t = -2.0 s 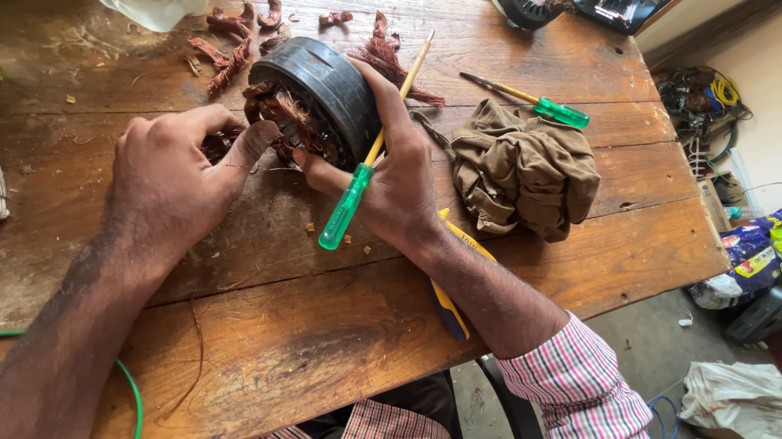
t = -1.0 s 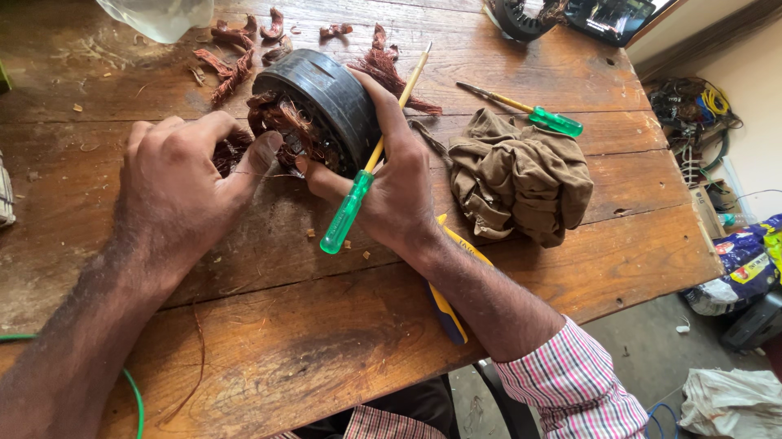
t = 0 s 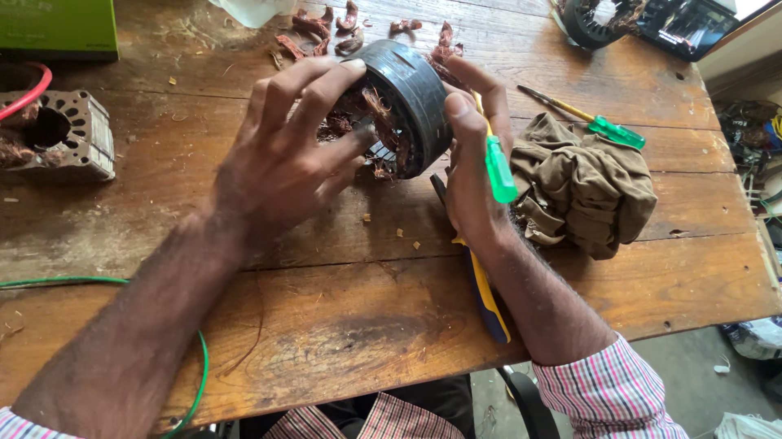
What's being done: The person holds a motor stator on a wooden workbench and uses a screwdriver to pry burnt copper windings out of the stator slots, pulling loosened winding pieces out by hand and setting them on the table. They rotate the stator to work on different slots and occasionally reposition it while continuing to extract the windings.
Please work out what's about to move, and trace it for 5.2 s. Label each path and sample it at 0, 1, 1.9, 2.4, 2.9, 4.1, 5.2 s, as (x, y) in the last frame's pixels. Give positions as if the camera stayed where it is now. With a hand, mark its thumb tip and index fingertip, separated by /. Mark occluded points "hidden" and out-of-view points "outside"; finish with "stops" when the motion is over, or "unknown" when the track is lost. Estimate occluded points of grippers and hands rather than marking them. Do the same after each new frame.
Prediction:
black motor stator with copper windings: (391, 110) (389, 110) (397, 108) (403, 108) (381, 108) stops
long screwdriver with green handle and yellow shaft: (489, 132) (472, 138) (492, 132) (502, 134) (470, 127) (468, 134) (460, 138)
left hand: (362, 165)/(355, 144) (373, 140)/(353, 137) (362, 150)/(348, 132) (363, 143)/(348, 135) (349, 142)/(340, 123) (365, 157)/(372, 145) (367, 159)/(367, 150)
right hand: (457, 104)/(450, 62) (431, 112)/(433, 82) (465, 96)/(437, 82) (469, 91)/(436, 83) (440, 91)/(403, 87) (431, 103)/(399, 98) (430, 109)/(396, 103)

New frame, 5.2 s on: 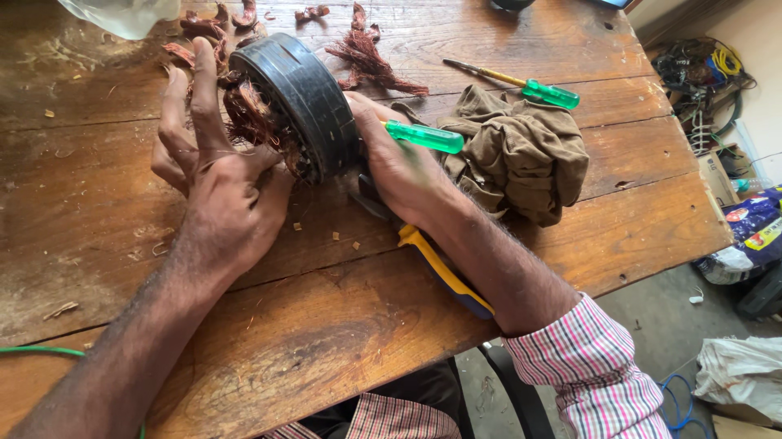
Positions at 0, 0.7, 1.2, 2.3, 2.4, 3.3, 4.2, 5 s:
black motor stator with copper windings: (293, 107) (292, 108) (292, 110) (281, 109) (280, 111) (273, 113) (276, 113) (286, 113)
long screwdriver with green handle and yellow shaft: (389, 127) (381, 133) (380, 136) (346, 194) (371, 189) (401, 181) (403, 181) (414, 190)
left hand: (296, 164)/(296, 155) (293, 144)/(266, 133) (287, 145)/(251, 140) (293, 182)/(228, 94) (291, 177)/(232, 85) (260, 153)/(204, 61) (263, 157)/(209, 60) (294, 191)/(206, 72)
right hand: (350, 102)/(315, 101) (349, 97)/(313, 101) (346, 99)/(315, 105) (307, 166)/(310, 139) (333, 137)/(322, 125) (362, 123)/(342, 111) (362, 122)/(352, 91) (372, 126)/(379, 77)

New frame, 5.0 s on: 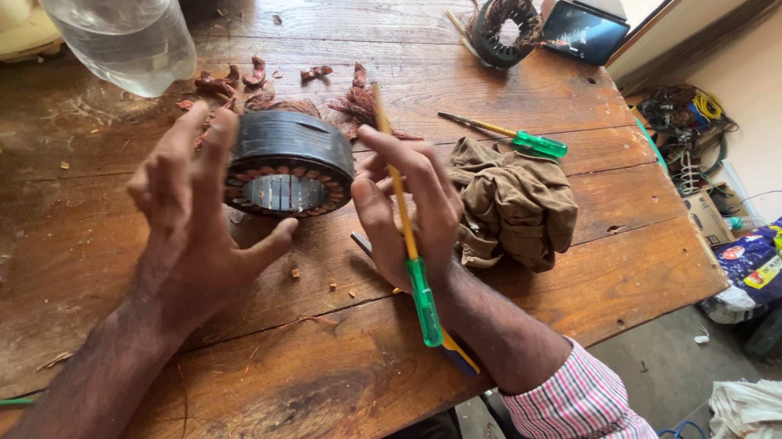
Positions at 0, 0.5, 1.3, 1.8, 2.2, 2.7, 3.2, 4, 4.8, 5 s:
black motor stator with copper windings: (288, 163) (293, 162) (297, 162) (300, 160) (307, 160) (306, 159) (307, 160) (306, 159) stops
long screwdriver with green handle and yellow shaft: (409, 238) (405, 300) (405, 298) (403, 295) (384, 317) (423, 285) (410, 284) (410, 287) (399, 288) (398, 288)
left hand: (294, 235)/(216, 130) (294, 231)/(266, 138) (308, 225)/(283, 137) (310, 224)/(285, 135) (312, 222)/(302, 135) (310, 218)/(297, 133) (310, 219)/(297, 134) (305, 211)/(296, 133) (303, 204)/(283, 138) (302, 202)/(284, 138)
right hand: (369, 178)/(376, 135) (355, 249)/(344, 234) (357, 265)/(332, 241) (348, 258)/(330, 225) (345, 274)/(315, 239) (358, 238)/(340, 222) (351, 240)/(334, 224) (353, 234)/(336, 217) (346, 238)/(329, 219) (348, 241)/(330, 220)

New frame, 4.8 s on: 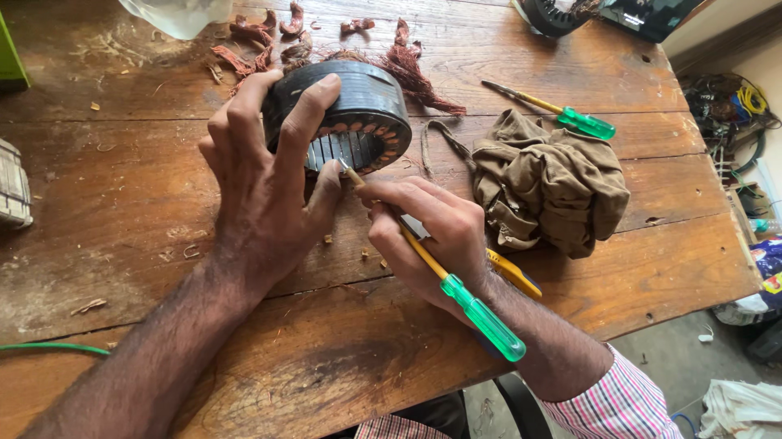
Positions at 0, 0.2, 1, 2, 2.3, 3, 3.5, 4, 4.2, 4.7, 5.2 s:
black motor stator with copper windings: (340, 119) (340, 118) (341, 120) (340, 122) (341, 120) (354, 118) stops
long screwdriver with green handle and yellow shaft: (434, 265) (432, 264) (433, 262) (434, 263) (445, 259) (445, 251) (449, 235) (439, 232) (446, 248) (432, 238) (436, 241)
left hand: (336, 168)/(326, 94) (335, 166)/(327, 94) (346, 166)/(338, 89) (338, 160)/(327, 94) (347, 182)/(328, 101) (348, 187)/(328, 162) (354, 197)/(339, 166) (345, 203)/(344, 142) (345, 205)/(347, 122) (345, 195)/(335, 145) (346, 191)/(341, 149)
right hand: (382, 208)/(367, 187) (383, 211)/(367, 188) (383, 210)/(368, 183) (380, 204)/(367, 182) (385, 199)/(376, 176) (382, 199)/(373, 181) (388, 194)/(364, 172) (377, 182)/(368, 161) (391, 184)/(378, 170) (373, 191)/(360, 174) (384, 176)/(375, 155)

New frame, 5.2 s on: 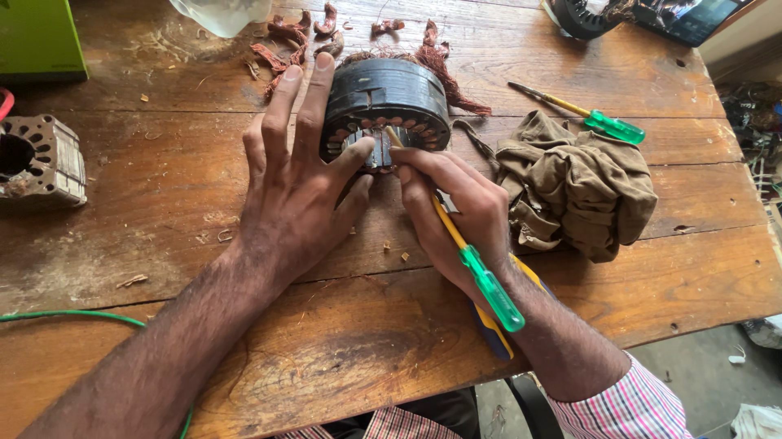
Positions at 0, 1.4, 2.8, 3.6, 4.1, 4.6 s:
long screwdriver with green handle and yellow shaft: (456, 235) (477, 246) (456, 253) (455, 252) (450, 242) (457, 235)
left hand: (369, 185)/(366, 144) (365, 179)/(350, 144) (359, 168)/(344, 156) (352, 146)/(341, 137) (365, 166)/(342, 153) (362, 168)/(346, 156)
right hand: (408, 170)/(400, 150) (417, 187)/(408, 165) (399, 203)/(395, 183) (398, 201)/(390, 180) (393, 194)/(385, 172) (402, 193)/(390, 168)

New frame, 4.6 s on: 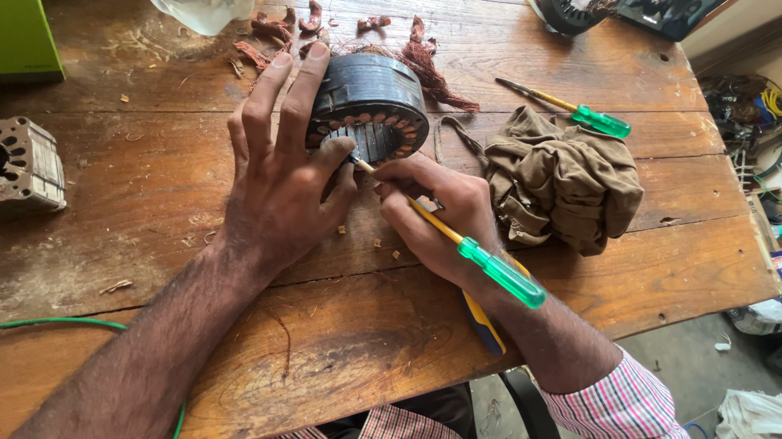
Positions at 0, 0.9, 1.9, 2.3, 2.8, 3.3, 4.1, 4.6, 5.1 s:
long screwdriver with green handle and yellow shaft: (448, 233) (445, 224) (457, 241) (446, 240) (434, 233) (430, 236) (436, 242) (439, 244) (459, 256)
left hand: (352, 167)/(335, 156) (367, 172)/(338, 164) (360, 171)/(332, 150) (362, 170)/(342, 159) (368, 168)/(350, 138) (359, 167)/(361, 115) (350, 170)/(359, 126) (346, 162)/(339, 150) (346, 166)/(352, 146)
right hand: (393, 192)/(380, 167) (380, 182)/(371, 166) (398, 196)/(390, 173) (390, 195)/(381, 174) (385, 188)/(365, 166) (384, 178)/(370, 147) (395, 177)/(391, 145) (392, 179)/(393, 154) (393, 185)/(396, 186)

